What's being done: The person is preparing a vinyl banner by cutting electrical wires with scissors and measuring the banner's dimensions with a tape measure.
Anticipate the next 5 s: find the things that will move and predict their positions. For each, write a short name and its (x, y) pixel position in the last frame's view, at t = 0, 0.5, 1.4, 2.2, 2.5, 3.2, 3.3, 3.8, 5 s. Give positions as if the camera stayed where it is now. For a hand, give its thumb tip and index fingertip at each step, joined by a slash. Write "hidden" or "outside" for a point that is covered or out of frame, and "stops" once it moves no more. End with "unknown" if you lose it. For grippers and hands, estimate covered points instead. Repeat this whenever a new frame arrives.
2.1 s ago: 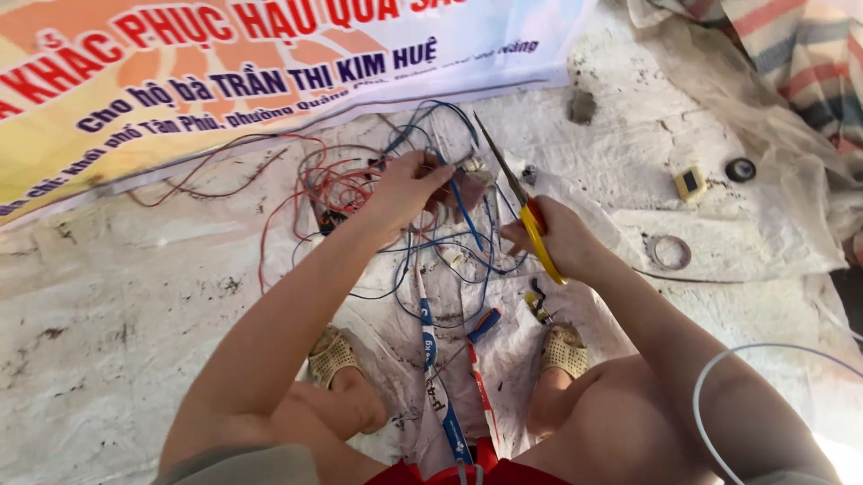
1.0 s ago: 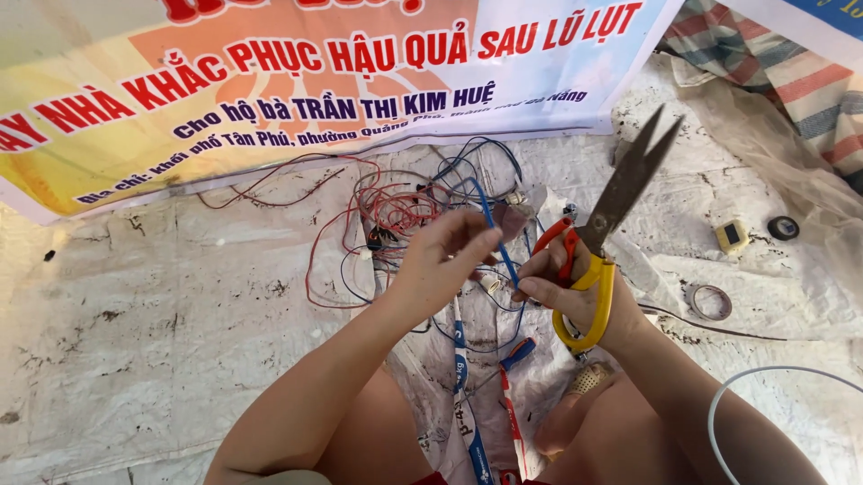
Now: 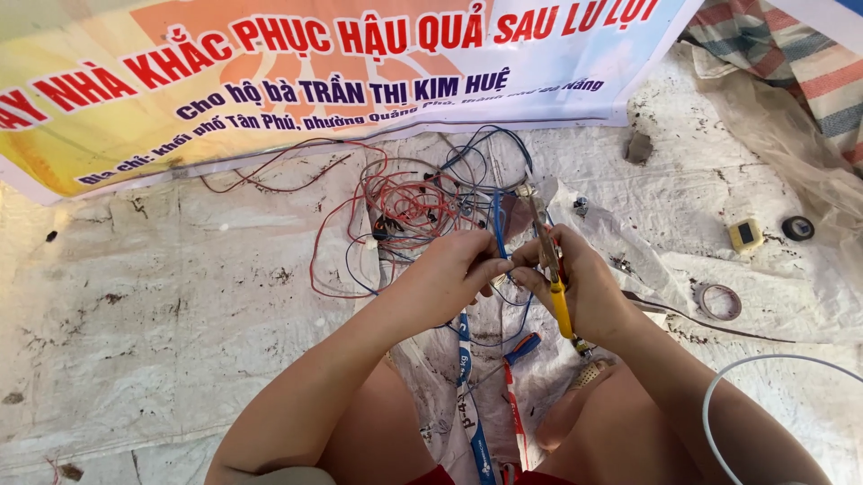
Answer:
scissors with red and yellow handles: (547, 252) (519, 271) (548, 273) (546, 300) (577, 255) (597, 218) (591, 230) (543, 248) (535, 261)
blue electrical wire: (500, 245) (507, 275) (520, 305) (517, 345) (526, 301) (531, 270) (514, 257) (464, 238) (490, 250)
left hand: (505, 261)/(497, 272) (521, 293)/(500, 314) (513, 322)/(497, 343) (507, 362)/(467, 367) (516, 273)/(507, 311) (524, 274)/(530, 265) (508, 261)/(513, 248) (457, 211)/(460, 202) (483, 234)/(487, 222)
right hand: (521, 276)/(534, 255) (525, 307)/(519, 267) (529, 327)/(539, 316) (530, 359)/(541, 346) (534, 325)/(555, 324) (558, 271)/(568, 259) (562, 265)/(567, 247) (534, 287)/(556, 256) (521, 293)/(545, 260)

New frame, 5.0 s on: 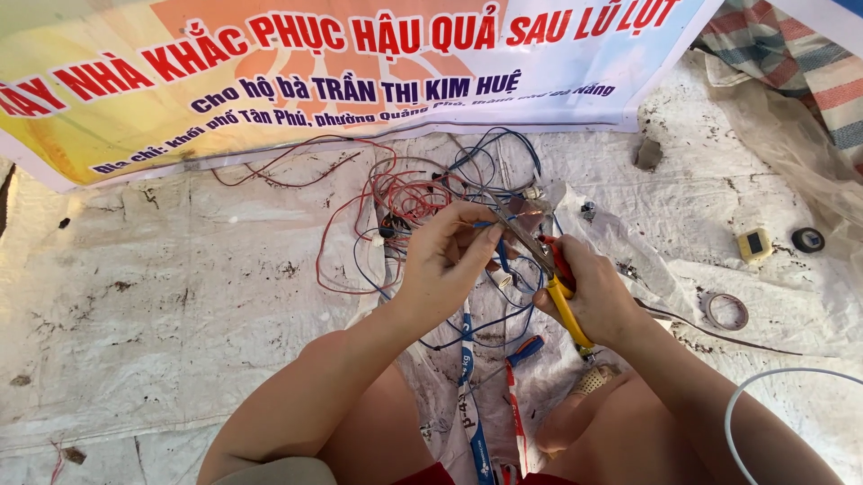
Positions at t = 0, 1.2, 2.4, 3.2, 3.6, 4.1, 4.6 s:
scissors with red and yellow handles: (542, 261) (542, 264) (555, 274) (549, 242) (541, 254) (552, 249) (564, 268)
blue electrical wire: (499, 248) (504, 253) (485, 282) (514, 261) (512, 262) (498, 277) (462, 325)
left hand: (492, 232)/(497, 220) (498, 241)/(504, 226) (507, 270)/(514, 282) (516, 224)/(507, 196) (496, 221)/(507, 201) (498, 234)/(513, 237) (512, 278)/(516, 293)
right hand: (527, 293)/(552, 262) (531, 303)/(533, 270) (572, 273)/(575, 251) (530, 277)/(540, 271) (526, 283)/(544, 262) (570, 273)/(573, 237) (569, 258)/(593, 236)

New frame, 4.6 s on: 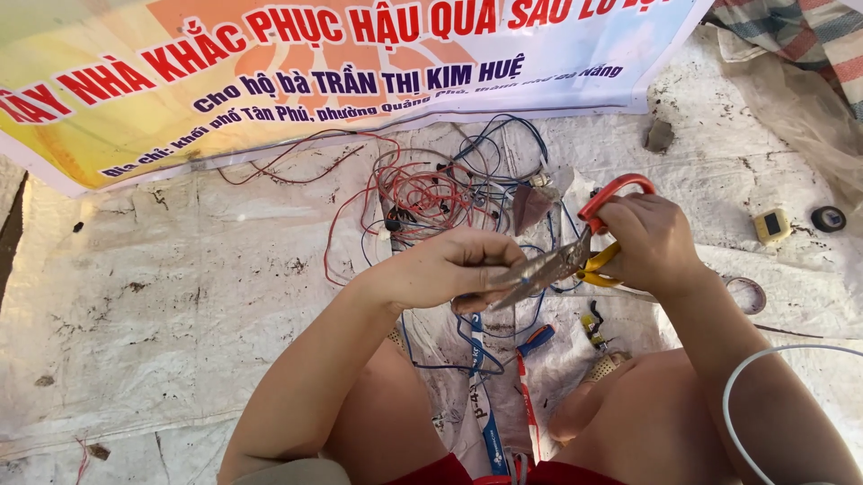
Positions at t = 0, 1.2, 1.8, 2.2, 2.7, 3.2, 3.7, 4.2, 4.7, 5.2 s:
scissors with red and yellow handles: (569, 259) (552, 250) (557, 251) (555, 257) (554, 251) (578, 231) (571, 233) (575, 229) (571, 235) (567, 240)
blue electrical wire: (462, 321) (505, 261) (492, 260) (446, 301) (480, 244) (484, 253) stops
left hand: (513, 272)/(518, 287) (505, 217)/(504, 213) (502, 216)/(507, 226) (498, 228)/(498, 250) (538, 239)/(488, 222) (517, 214)/(461, 220) (469, 180)/(476, 165) (495, 198)/(495, 193) (495, 199)/(494, 199) (511, 209)/(511, 208)
right hand: (575, 248)/(598, 224) (537, 292)/(548, 245) (546, 288)/(552, 248) (556, 304)/(551, 275) (552, 288)/(548, 269) (558, 276)/(559, 261) (564, 273)/(587, 240) (560, 266)/(585, 230) (560, 269)/(581, 240) (555, 265)/(565, 248)

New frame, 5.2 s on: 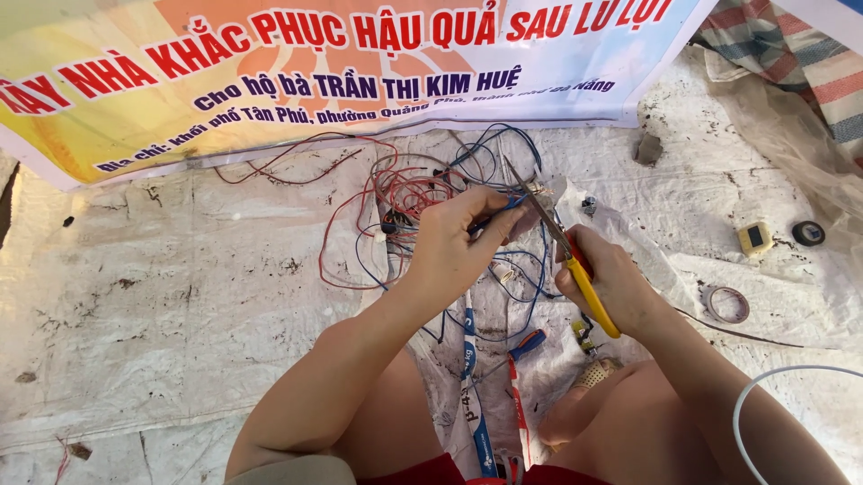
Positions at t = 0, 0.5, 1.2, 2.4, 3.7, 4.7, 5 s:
scissors with red and yellow handles: (564, 244) (554, 244) (556, 243) (564, 240) (580, 232) (562, 237) (554, 238)
blue electrical wire: (491, 249) (497, 219) (496, 216) (497, 221) (501, 252) (484, 254) (485, 254)
left hand: (513, 209)/(513, 208) (545, 226)/(501, 230) (547, 218)/(485, 235) (554, 225)/(490, 229) (537, 210)/(484, 221) (487, 186)/(493, 169) (481, 197)/(491, 190)
right hand: (552, 268)/(561, 252) (562, 269)/(549, 279) (561, 264)/(548, 278) (554, 267)/(565, 259) (562, 252)/(576, 257) (551, 270)/(582, 251) (538, 269)/(572, 242)

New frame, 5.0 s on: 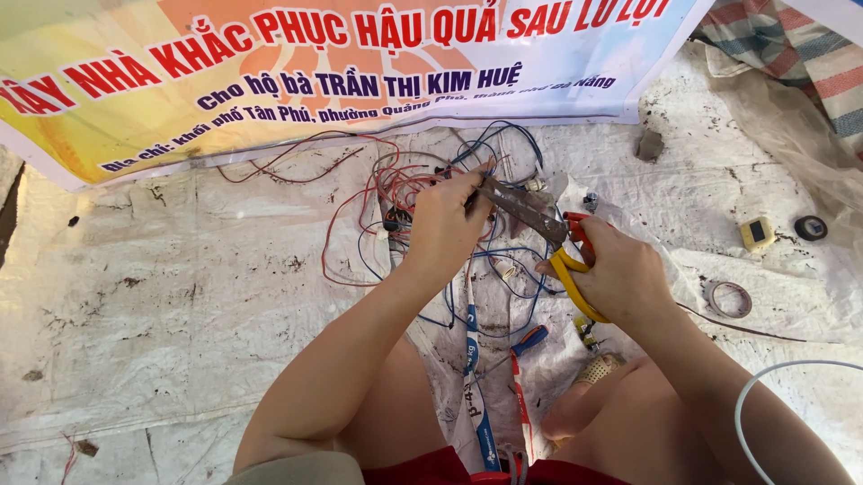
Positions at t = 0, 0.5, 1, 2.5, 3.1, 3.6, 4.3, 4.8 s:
scissors with red and yellow handles: (554, 232) (556, 232) (554, 226) (560, 226) (567, 223) (583, 215) (570, 219) (568, 219)
left hand: (481, 191)/(491, 184) (481, 180)/(486, 176) (499, 197)/(497, 200) (503, 181)/(509, 187) (496, 179)/(498, 181) (476, 169)/(473, 147) (480, 176)/(480, 163) (480, 179)/(484, 163)
right hand: (539, 263)/(572, 236) (547, 263)/(577, 243) (544, 260)/(576, 242) (548, 257)/(574, 241) (557, 253)/(583, 235) (564, 240)/(587, 224) (559, 245)/(582, 228) (557, 246)/(579, 229)

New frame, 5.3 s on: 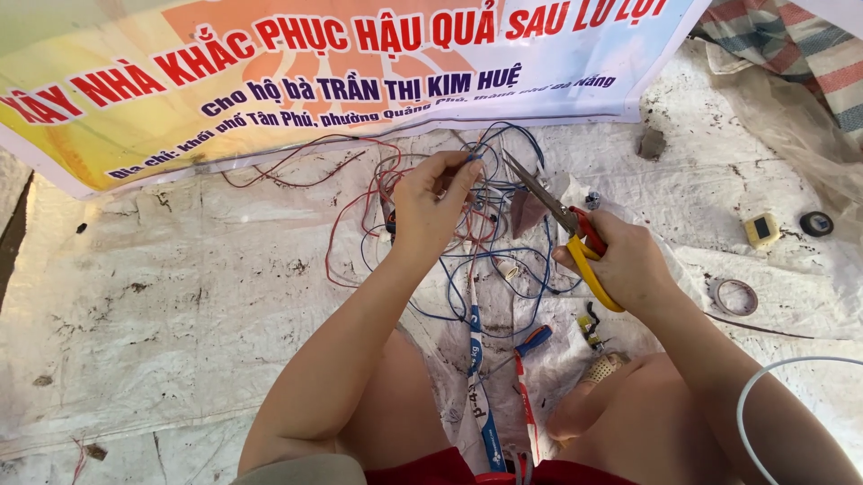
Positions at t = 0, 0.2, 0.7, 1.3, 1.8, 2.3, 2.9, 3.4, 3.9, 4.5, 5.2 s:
blue electrical wire: (483, 249) (483, 249) (483, 247) (486, 247) (491, 247) (489, 248) (491, 248) (492, 248) (493, 247) (496, 247) (501, 249)
left hand: (473, 166)/(473, 161) (476, 169)/(470, 163) (483, 173)/(477, 169) (496, 187)/(496, 184) (502, 191)/(500, 187) (498, 187)/(500, 181) (499, 187)/(499, 179) (503, 201)/(503, 201) (506, 203)/(503, 205) (512, 199)/(516, 198) (511, 207)/(519, 209)
right hand: (558, 250)/(579, 233) (555, 254)/(577, 236) (552, 253)/(574, 238) (550, 263)/(568, 245) (544, 263)/(569, 247) (542, 262)/(569, 250) (544, 259)/(583, 241) (545, 268)/(576, 242) (549, 269)/(575, 245) (548, 267)/(575, 248) (570, 256)/(579, 236)

